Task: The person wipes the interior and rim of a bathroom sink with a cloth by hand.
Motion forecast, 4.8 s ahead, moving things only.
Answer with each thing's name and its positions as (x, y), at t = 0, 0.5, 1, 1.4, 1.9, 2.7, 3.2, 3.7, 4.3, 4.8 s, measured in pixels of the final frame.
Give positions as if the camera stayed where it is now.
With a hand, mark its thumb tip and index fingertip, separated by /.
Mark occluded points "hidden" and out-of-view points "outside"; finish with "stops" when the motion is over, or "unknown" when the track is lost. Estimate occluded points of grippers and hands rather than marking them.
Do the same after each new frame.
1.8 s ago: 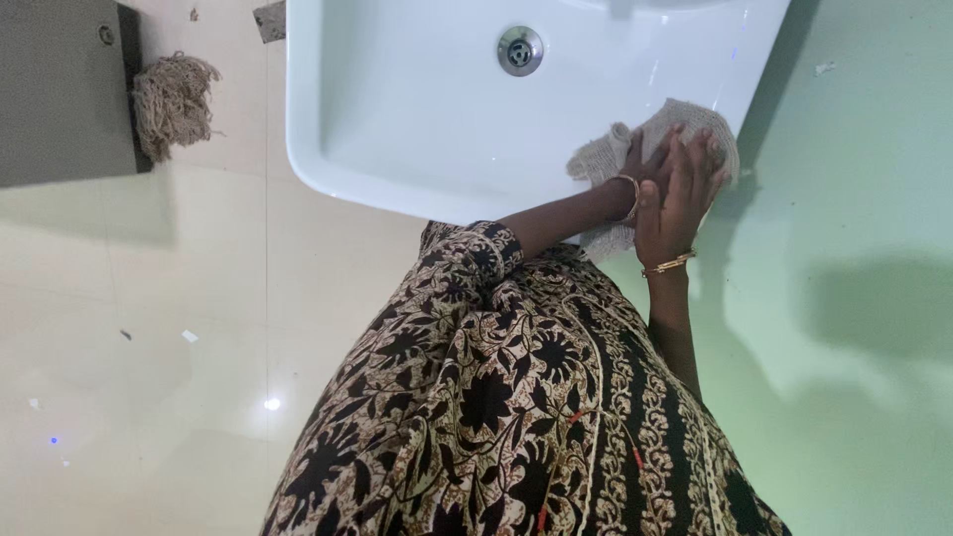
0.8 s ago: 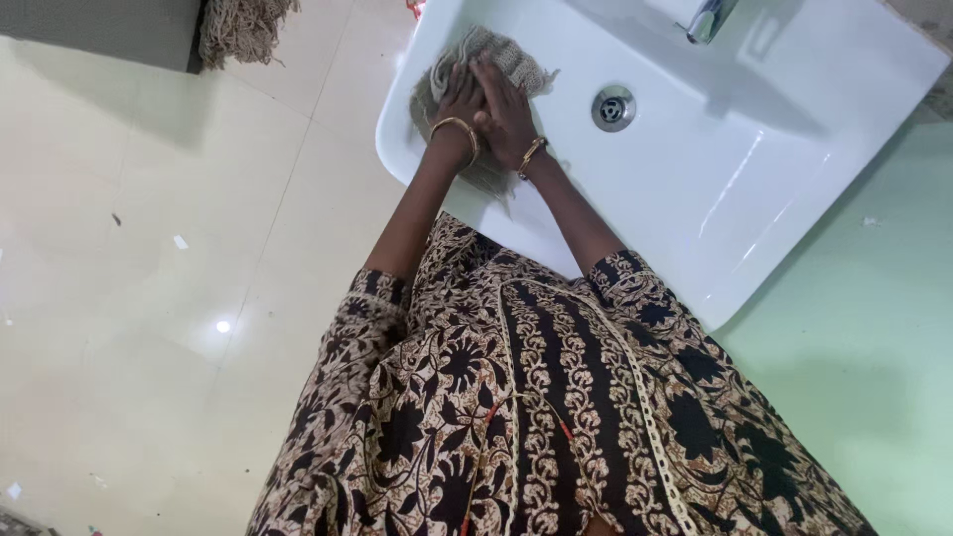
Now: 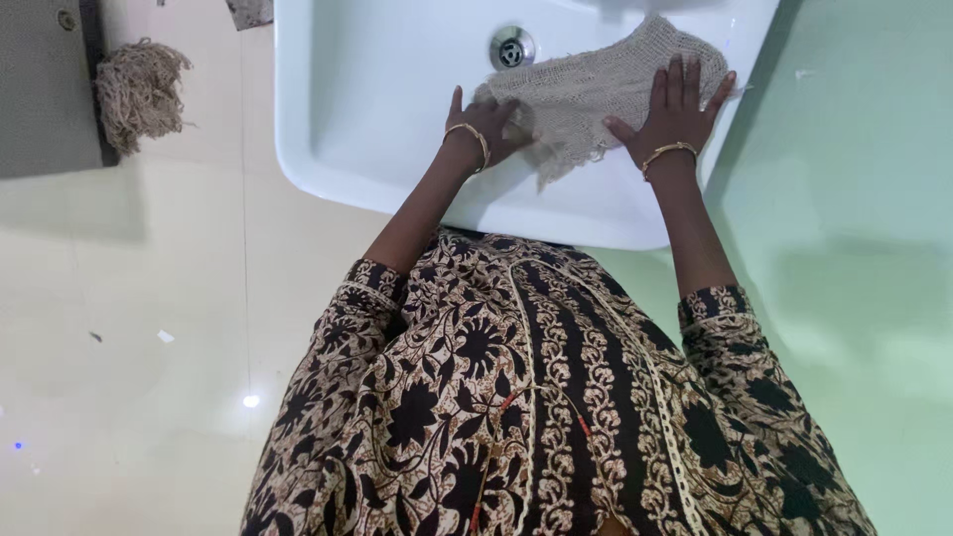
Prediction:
beige knitted cloth: (596, 92) (539, 138) (522, 106) (530, 56) (533, 56) (401, 175) (400, 41) (558, 52) (566, 122) (454, 29)
left hand: (535, 132)/(509, 98) (457, 150)/(463, 74) (523, 152)/(526, 87) (532, 97)/(534, 30) (534, 85)/(536, 30) (382, 185)/(370, 153) (382, 40)/outside (543, 68)/(532, 15) (537, 128)/(525, 92) (402, 11)/outside
right hand: (603, 124)/(658, 66) (591, 183)/(627, 176) (541, 143)/(578, 90) (546, 77)/(596, 23) (553, 61)/(610, 20) (423, 216)/(429, 168) (406, 70)/(400, 15) (563, 73)/(583, 13) (582, 147)/(598, 118) (459, 102)/(483, 26)

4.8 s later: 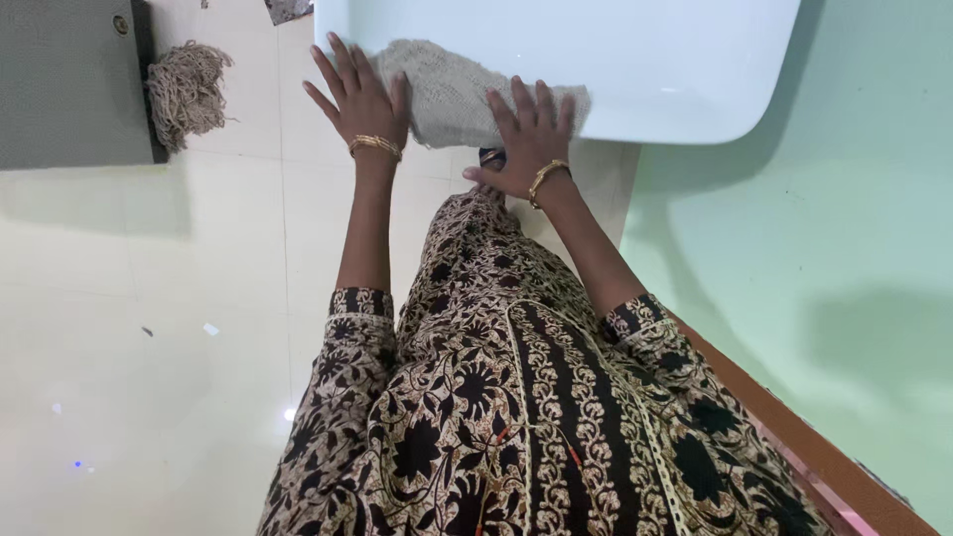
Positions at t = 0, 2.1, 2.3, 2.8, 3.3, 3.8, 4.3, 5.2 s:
beige knitted cloth: (462, 97) outside (597, 27) (546, 176) (372, 230) (412, 153) (602, 156) (344, 134)
left hand: (402, 77)/(352, 44) outside outside (543, 183)/(542, 129) (334, 228)/(318, 200) (398, 157)/(350, 116) (580, 164)/(592, 127) (341, 131)/(351, 85)
right hand: (469, 180)/(494, 93) (509, 75)/(525, 29) (606, 98)/(629, 48) (526, 246)/(554, 206) (398, 286)/(420, 224) (438, 199)/(466, 146) (612, 172)/(672, 137) (400, 186)/(399, 167)

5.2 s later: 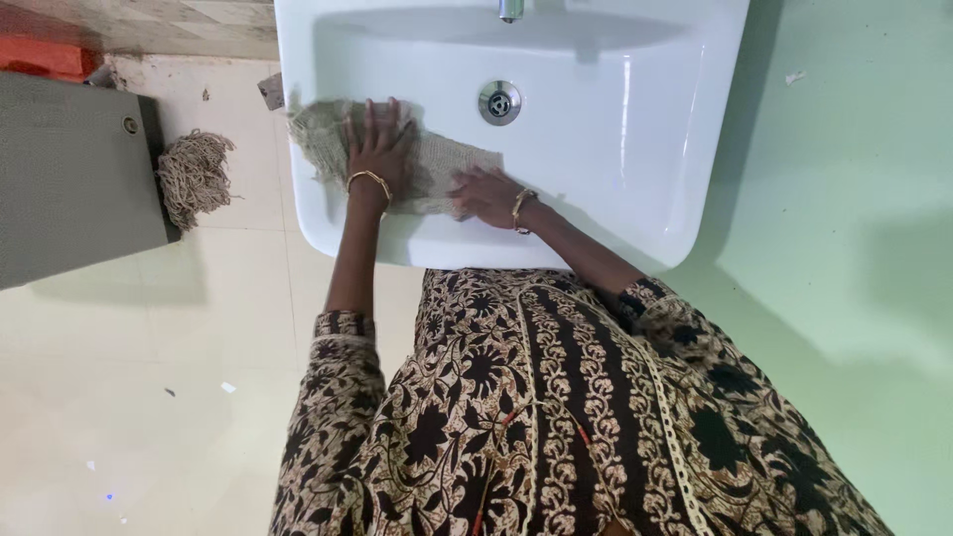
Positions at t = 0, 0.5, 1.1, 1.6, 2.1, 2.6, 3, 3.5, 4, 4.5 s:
beige knitted cloth: (405, 156) (619, 159) (433, 186) (538, 188) (587, 162) (467, 139) (628, 143) (437, 115) (526, 185) (564, 85)
left hand: (401, 154)/(413, 108) (645, 222)/(639, 151) (447, 186)/(414, 144) (550, 213)/(518, 157) (596, 198)/(585, 153) (500, 164)/(477, 117) (633, 168)/(629, 131) (456, 149)/(432, 99) (527, 217)/(515, 174) (539, 108)/(546, 67)
right hand: (462, 203)/(457, 186) (651, 162)/(667, 154) (484, 216)/(506, 201) (568, 212)/(591, 200) (598, 194)/(620, 164) (512, 183)/(515, 174) (632, 166)/(674, 125) (457, 160)/(467, 114) (546, 210)/(554, 174) (578, 138)/(600, 89)

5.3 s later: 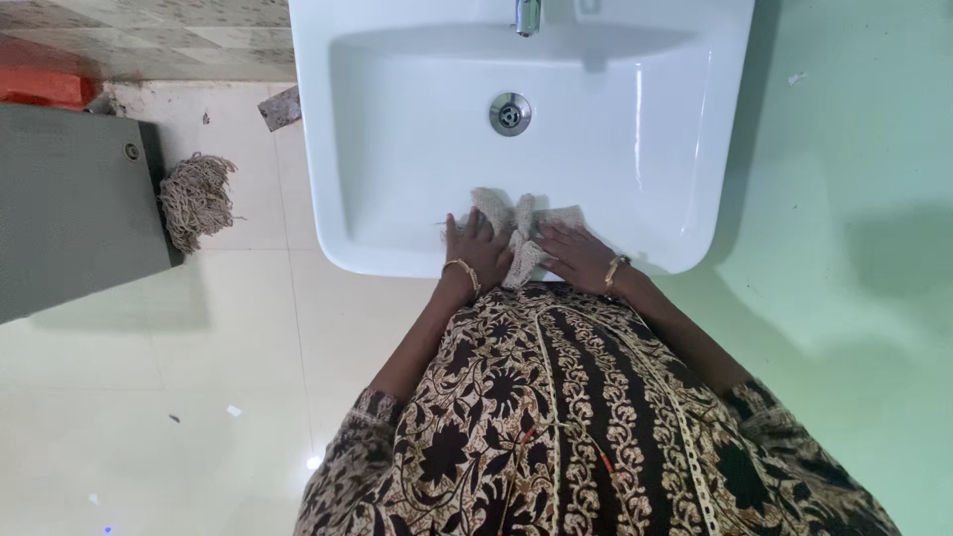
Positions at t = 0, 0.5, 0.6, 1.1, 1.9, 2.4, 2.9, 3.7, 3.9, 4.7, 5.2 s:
beige knitted cloth: (521, 235) (582, 161) (558, 166) (420, 206) (571, 159) (420, 190) (606, 248) (454, 119) (427, 186) (627, 151) (545, 62)
left hand: (512, 253)/(511, 222) (561, 190)/(570, 151) (530, 192)/(535, 155) (411, 227)/(411, 191) (553, 193)/(546, 153) (414, 219)/(403, 176) (586, 280)/(591, 245) (429, 152)/(421, 105) (416, 219)/(407, 175) (612, 202)/(603, 166) (519, 103)/(513, 71)
right hand: (547, 266)/(540, 236) (584, 207)/(593, 164) (563, 212)/(572, 164) (433, 254)/(436, 208) (587, 185)/(601, 137) (430, 257)/(431, 202) (611, 282)/(621, 247) (465, 174)/(469, 128) (436, 241)/(434, 197) (611, 199)/(622, 164) (524, 108)/(540, 70)

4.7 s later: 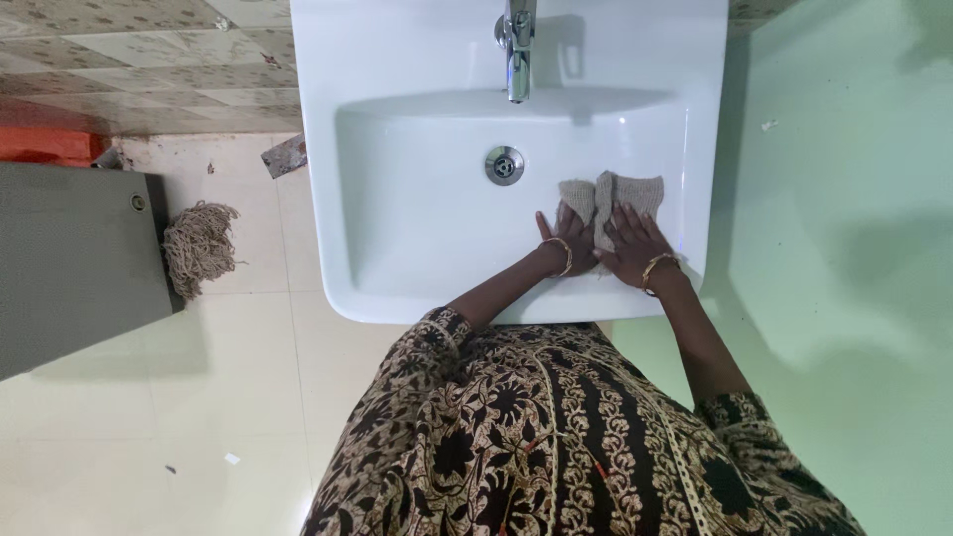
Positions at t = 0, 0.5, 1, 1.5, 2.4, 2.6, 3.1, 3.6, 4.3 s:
beige knitted cloth: (608, 211) (530, 134) (452, 247) (642, 241) (502, 108) (431, 126) (428, 153) (513, 209) (687, 170)
left hand: (595, 258)/(587, 224) (507, 170)/(502, 142) (464, 295)/(439, 248) (626, 284)/(622, 241) (483, 152)/(473, 115) (419, 163)/(404, 128) (408, 195)/(395, 173) (514, 245)/(496, 215) (689, 232)/(670, 184)
right hand: (594, 255)/(604, 223) (512, 174)/(526, 140) (456, 286)/(459, 256) (612, 275)/(638, 257) (475, 154)/(506, 112) (418, 177)/(436, 137) (410, 210)/(415, 181) (517, 246)/(512, 215) (685, 217)/(692, 169)

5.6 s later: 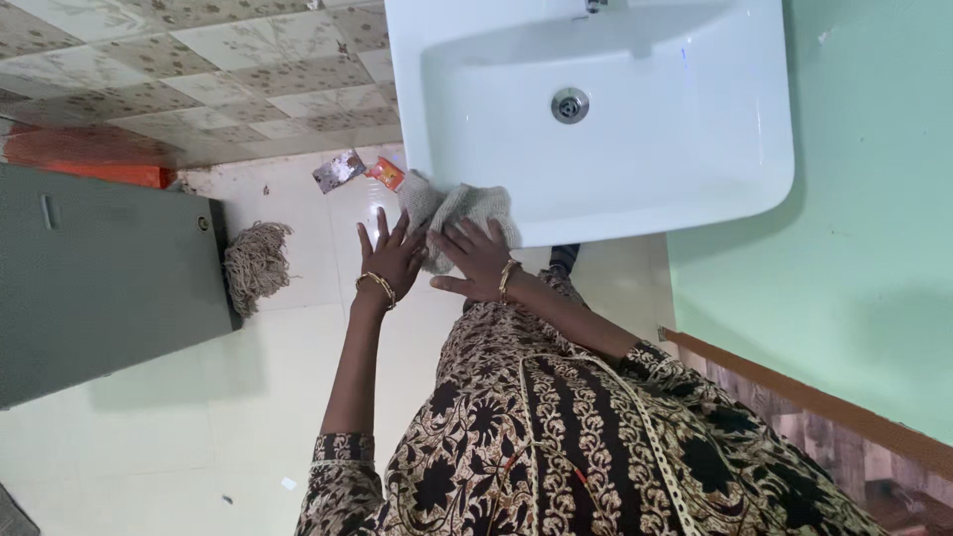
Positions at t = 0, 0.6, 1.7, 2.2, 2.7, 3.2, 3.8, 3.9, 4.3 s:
beige knitted cloth: (454, 220) (599, 238) (670, 62) (673, 54) (683, 142) (597, 191) (532, 183) (543, 181) (670, 103)
left hand: (428, 255)/(427, 226) (583, 270)/(607, 233) (711, 107)/(667, 48) (703, 95)/(661, 43) (673, 186)/(658, 135) (590, 240)/(578, 190) (520, 233)/(507, 194) (534, 225)/(525, 178) (664, 151)/(654, 89)
right hand: (444, 279)/(442, 231) (622, 250)/(625, 242) (686, 43)/outside (683, 41)/outside (665, 162)/(696, 125) (581, 221)/(598, 175) (526, 215)/(524, 170) (541, 211)/(540, 168) (673, 137)/(676, 101)

